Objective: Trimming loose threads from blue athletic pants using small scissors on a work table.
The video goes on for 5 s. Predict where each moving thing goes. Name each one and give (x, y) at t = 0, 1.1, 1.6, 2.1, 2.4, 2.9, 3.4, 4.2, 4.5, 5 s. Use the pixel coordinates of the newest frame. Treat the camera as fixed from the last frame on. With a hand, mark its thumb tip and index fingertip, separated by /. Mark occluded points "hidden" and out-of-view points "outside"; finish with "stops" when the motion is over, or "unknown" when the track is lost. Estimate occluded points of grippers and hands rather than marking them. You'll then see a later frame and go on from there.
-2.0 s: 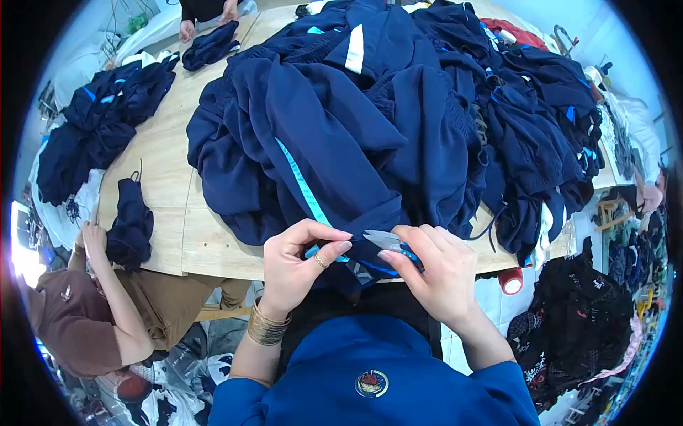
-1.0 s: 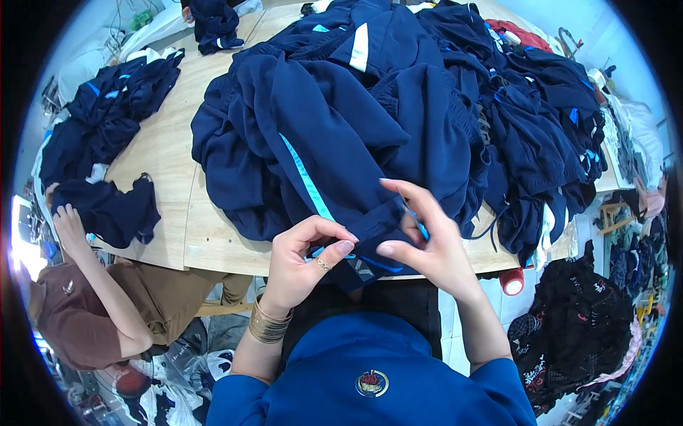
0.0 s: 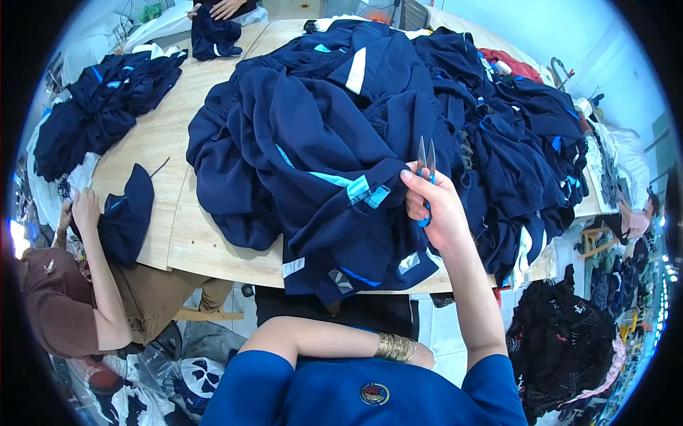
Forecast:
small blue-handled thread snips: (426, 176) (441, 205) (437, 208) (390, 264) (384, 312) (388, 315) (394, 311) (384, 300) stops
navy athletic pants with light blue stripe: (331, 154) (346, 166) (331, 165) (335, 175) (332, 181) stops
left hand: (418, 372)/(415, 366) (348, 243)/(353, 237) (330, 238)/(343, 238) (332, 267)/(346, 254) (328, 275)/(338, 256) (340, 303)/(361, 293) (335, 284)/(347, 276) (338, 291)/(346, 280) stops
right hand: (405, 174)/(407, 175) (422, 206)/(418, 209) (417, 211)/(411, 216) (377, 270)/(364, 249) (366, 292)/(365, 279) (367, 296)/(369, 280) (376, 294)/(380, 280) (368, 310)/(371, 301) stops

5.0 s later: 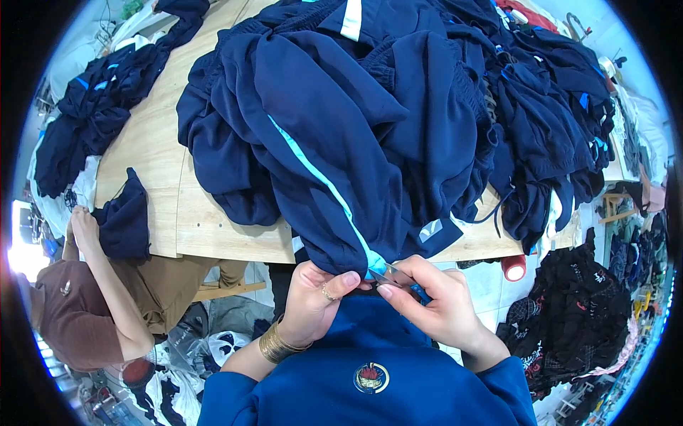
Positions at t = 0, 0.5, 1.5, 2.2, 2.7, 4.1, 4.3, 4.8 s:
small blue-handled thread snips: (403, 282) (404, 281) (402, 285) (403, 281) (403, 280) (398, 267) (403, 288) (418, 296)
left hand: (349, 272)/(360, 260) (349, 271)/(360, 260) (350, 277)/(361, 250) (355, 276)/(359, 259) (356, 277)/(358, 257) (359, 277)/(361, 259) (365, 277)/(369, 259) (360, 273)/(362, 253)
right hand: (386, 294)/(391, 282) (386, 291)/(392, 280) (381, 294)/(387, 282) (383, 289)/(390, 281) (384, 287)/(391, 279) (369, 271)/(382, 273) (381, 261)/(388, 279) (431, 244)/(426, 273)

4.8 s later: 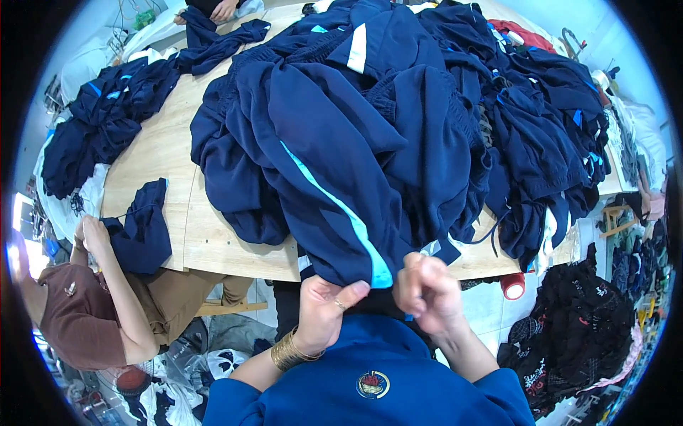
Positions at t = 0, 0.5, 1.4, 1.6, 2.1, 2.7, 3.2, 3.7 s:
small blue-handled thread snips: (416, 309) (405, 300) (416, 292) (398, 285) (388, 295) (505, 306) (400, 278) (416, 236)
navy athletic pants with light blue stripe: (337, 170) (336, 172) (325, 148) (308, 160) (330, 168) (329, 167) (329, 167) (336, 168)
left hand: (362, 288)/(364, 270) (358, 287)/(358, 270) (332, 248)/(337, 242) (314, 253)/(320, 241) (340, 267)/(351, 256) (335, 262)/(344, 251) (338, 261)/(352, 257) (349, 272)/(355, 270)
right hand: (427, 260)/(423, 288) (374, 287)/(377, 273) (398, 291)/(404, 291) (395, 286)/(391, 281) (364, 274)/(361, 264) (502, 340)/(491, 342) (384, 271)/(378, 253) (382, 244)/(392, 241)

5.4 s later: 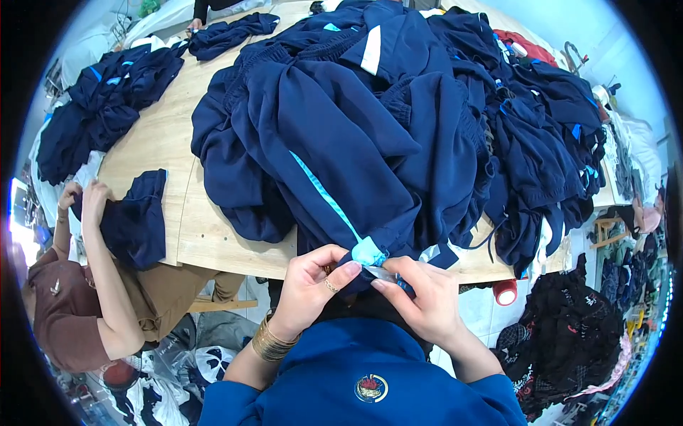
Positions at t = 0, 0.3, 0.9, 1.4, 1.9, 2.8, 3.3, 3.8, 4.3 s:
small blue-handled thread snips: (391, 278) (435, 284) (518, 305) (511, 351) (459, 325) (356, 235) (366, 242) (383, 239) (564, 140)
navy athletic pants with light blue stripe: (344, 165) (343, 165) (339, 166) (332, 163) (340, 166) (293, 153) (295, 155) (280, 164) (354, 139)
left hand: (354, 266)/(358, 263) (348, 266)/(355, 261) (332, 264)/(337, 253) (325, 261)/(332, 252) (328, 255)/(331, 247) (291, 245)/(288, 237) (299, 261)/(301, 253) (312, 276)/(313, 262) (250, 197)/(268, 162)
right hand: (378, 285)/(386, 269) (390, 297)/(395, 260) (555, 295)/(550, 296) (507, 338)/(506, 338) (453, 331)/(452, 330) (340, 243)/(345, 231) (338, 257)/(341, 241) (348, 262)/(349, 251) (527, 130)/(529, 125)

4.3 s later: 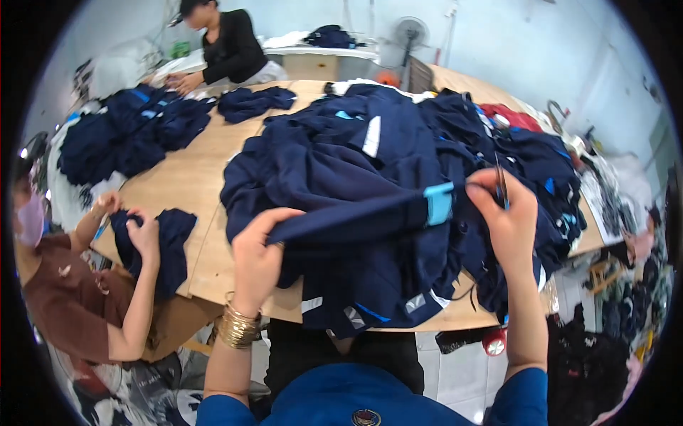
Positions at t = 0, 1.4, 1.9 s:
small blue-handled thread snips: (503, 190) (468, 120) hidden
navy athletic pants with light blue stripe: (357, 202) (373, 188) (455, 160)
left hand: (279, 239)/(297, 215) (331, 136)/(344, 122) (344, 215)/(348, 176)
right hand: (473, 189)/(476, 185) (422, 137)/(424, 126) unknown

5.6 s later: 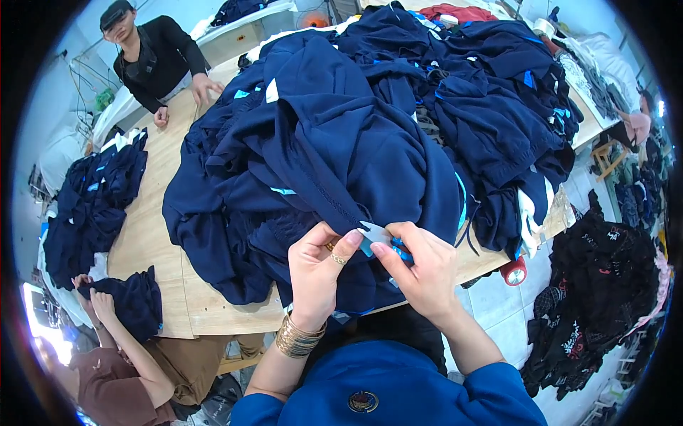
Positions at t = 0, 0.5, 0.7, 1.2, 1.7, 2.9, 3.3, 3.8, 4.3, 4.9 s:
small blue-handled thread snips: (388, 242) (380, 242) (377, 241) (383, 235) (372, 247) (367, 244) (373, 239) (373, 253) (357, 256) (348, 258)
navy athletic pants with light blue stripe: (347, 170) (349, 169) (348, 170) (346, 170) (343, 172) (342, 172) (340, 174) (329, 176) stops
left hand: (355, 234)/(357, 227) (351, 234)/(354, 228) (348, 235)/(349, 229) (335, 234)/(340, 224) (329, 240)/(333, 230) (332, 239)/(335, 229) (318, 235)/(323, 230) (307, 247)/(297, 221) (289, 238)/(280, 216) (291, 243)/(283, 224)
right hand: (372, 248)/(388, 236) (371, 246)/(380, 242) (368, 245)/(377, 242) (374, 240)/(374, 240) (356, 253)/(372, 237) (354, 247)/(365, 242) (362, 244)/(368, 242) (359, 262)/(374, 250) (346, 265)/(362, 251) (334, 267)/(353, 252)

